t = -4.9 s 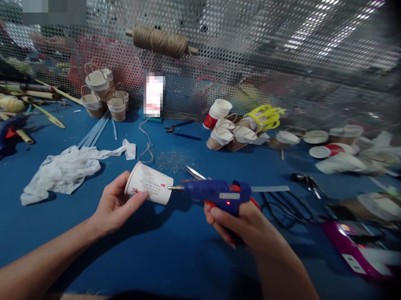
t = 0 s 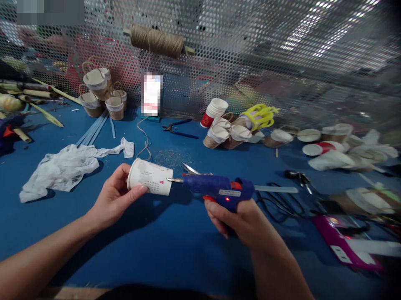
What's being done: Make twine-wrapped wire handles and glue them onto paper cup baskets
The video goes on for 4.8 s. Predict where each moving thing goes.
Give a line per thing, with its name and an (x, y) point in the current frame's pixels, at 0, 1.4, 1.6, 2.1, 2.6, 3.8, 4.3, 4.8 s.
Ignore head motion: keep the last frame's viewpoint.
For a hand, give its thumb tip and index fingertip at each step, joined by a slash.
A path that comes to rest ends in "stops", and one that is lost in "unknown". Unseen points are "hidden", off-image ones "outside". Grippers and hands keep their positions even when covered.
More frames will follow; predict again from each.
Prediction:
white printed paper cup: (150, 178) (151, 180) (150, 178) (147, 177) (150, 179) (153, 177) (158, 181) (157, 183)
blue hot glue gun: (220, 191) (217, 189) (215, 191) (212, 195) (215, 187) (222, 174) (208, 184) (200, 188)
left hand: (144, 187)/(137, 183) (146, 187)/(138, 183) (145, 184)/(138, 179) (144, 179)/(137, 174) (145, 186)/(138, 179) (146, 179)/(143, 174) (153, 173)/(154, 172) (152, 173)/(154, 172)
right hand: (204, 200)/(214, 217) (204, 197)/(201, 206) (201, 200)/(200, 207) (198, 205)/(198, 209) (200, 196)/(199, 203) (206, 184)/(204, 188) (198, 191)/(201, 193) (194, 196)/(198, 194)

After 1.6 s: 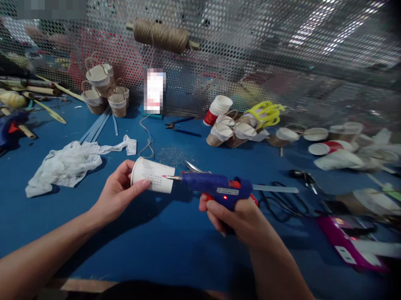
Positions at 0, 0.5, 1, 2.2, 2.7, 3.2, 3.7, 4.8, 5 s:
white printed paper cup: (153, 176) (150, 175) (153, 177) (156, 174) (161, 178) (160, 180) (157, 182) (169, 178) (169, 178)
blue hot glue gun: (219, 189) (215, 193) (219, 186) (226, 172) (212, 183) (203, 187) (204, 187) (213, 156) (212, 157)
left hand: (148, 181)/(141, 176) (147, 176)/(140, 172) (148, 183)/(141, 176) (149, 176)/(146, 171) (156, 171)/(157, 170) (155, 170)/(156, 170) (151, 171)/(153, 171) (145, 157)/(144, 156) (146, 149)/(146, 152)
right hand: (204, 199)/(203, 205) (201, 203)/(201, 207) (204, 194)/(202, 201) (209, 182)/(207, 186) (202, 189)/(204, 191) (197, 194)/(201, 193) (199, 192)/(202, 192) (213, 154)/(217, 167) (213, 156)/(218, 165)

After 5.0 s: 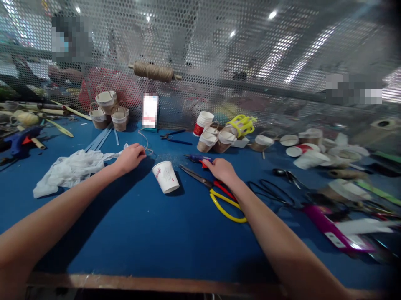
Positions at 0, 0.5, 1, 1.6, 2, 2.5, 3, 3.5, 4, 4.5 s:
jute twine strand: (147, 143) (166, 134) (183, 140) (181, 154) (184, 157) (176, 160) (181, 158) stops
left hand: (145, 155)/(145, 158) (168, 154)/(168, 158) (164, 167)/(167, 161) (158, 166)/(156, 165) (168, 183)/(164, 182) (170, 181)/(166, 189) (165, 184)/(161, 189) (163, 185)/(160, 192) stops
right hand: (205, 161)/(210, 169) (172, 139)/(169, 142) (202, 156)/(194, 156) (182, 180)/(180, 183) (191, 179)/(188, 182) (186, 182)/(183, 182) (184, 183)/(183, 184) stops

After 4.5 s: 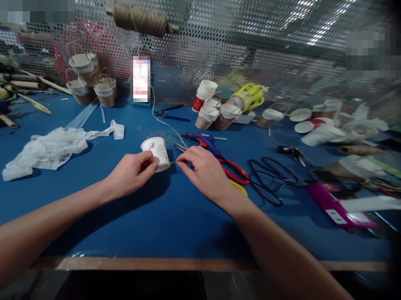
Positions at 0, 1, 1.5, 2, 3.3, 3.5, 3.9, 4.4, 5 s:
white printed paper cup: (155, 154) (155, 154) (155, 154) (155, 154) (158, 154) (158, 154) (159, 153) (159, 147) (149, 160)
jute twine strand: (176, 133) (174, 133) (174, 134) (173, 134) (172, 137) (172, 138) (171, 138) (151, 122) (157, 133)
left hand: (156, 165)/(149, 172) (156, 165)/(151, 172) (157, 165)/(151, 173) (158, 164)/(152, 171) (161, 162)/(149, 160) (162, 162)/(149, 152) (163, 162)/(150, 146) (162, 166)/(145, 156) (152, 156)/(157, 158)
right hand: (179, 162)/(177, 165) (175, 164)/(175, 167) (175, 163)/(173, 166) (173, 165)/(171, 167) (168, 172)/(171, 179) (163, 167)/(162, 176) (164, 165)/(163, 167) (171, 158)/(173, 164) (168, 176)/(169, 183)

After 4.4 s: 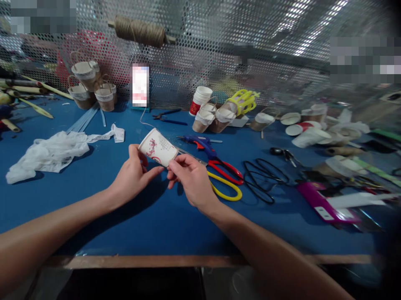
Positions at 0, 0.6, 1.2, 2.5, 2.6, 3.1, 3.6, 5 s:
white printed paper cup: (159, 149) (150, 161) (156, 170) (156, 175) (157, 175) (157, 175) (155, 171) (152, 165)
jute twine strand: (151, 126) (157, 136) (158, 146) (170, 138) (170, 138) (168, 141) (164, 147) (158, 144)
left hand: (162, 167)/(145, 158) (152, 158)/(156, 160) (158, 180)/(163, 176) (160, 179)/(163, 176) (160, 180)/(163, 177) (160, 179)/(163, 176) (158, 172)/(162, 170) (157, 167)/(161, 162)
right hand: (170, 160)/(171, 165) (167, 177)/(169, 183) (172, 162)/(169, 162) (171, 162)/(174, 164) (171, 162)/(174, 165) (170, 164)/(171, 165) (173, 156)/(177, 159) (170, 168)/(171, 173)

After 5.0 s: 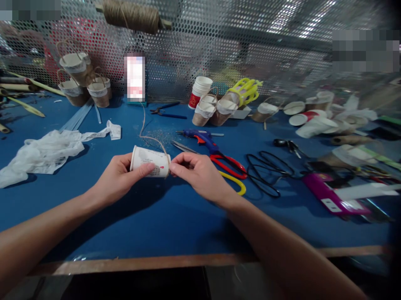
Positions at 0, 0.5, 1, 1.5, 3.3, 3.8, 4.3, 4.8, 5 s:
white printed paper cup: (150, 163) (148, 162) (148, 160) (143, 152) (138, 152) stops
blue hot glue gun: (202, 137) (202, 137) (202, 137) (202, 136) hidden hidden hidden (214, 157) (215, 158)
jute twine strand: (155, 140) (154, 137) (151, 135) (143, 129) (136, 128) stops
left hand: (156, 165)/(160, 159) (151, 154)/(156, 154) (159, 171)/(160, 156) (150, 162)/(154, 149) (145, 148)/(147, 147) stops
right hand: (169, 165)/(170, 170) (168, 164)/(169, 168) (169, 166)/(171, 167) (203, 142)/(204, 141) unknown

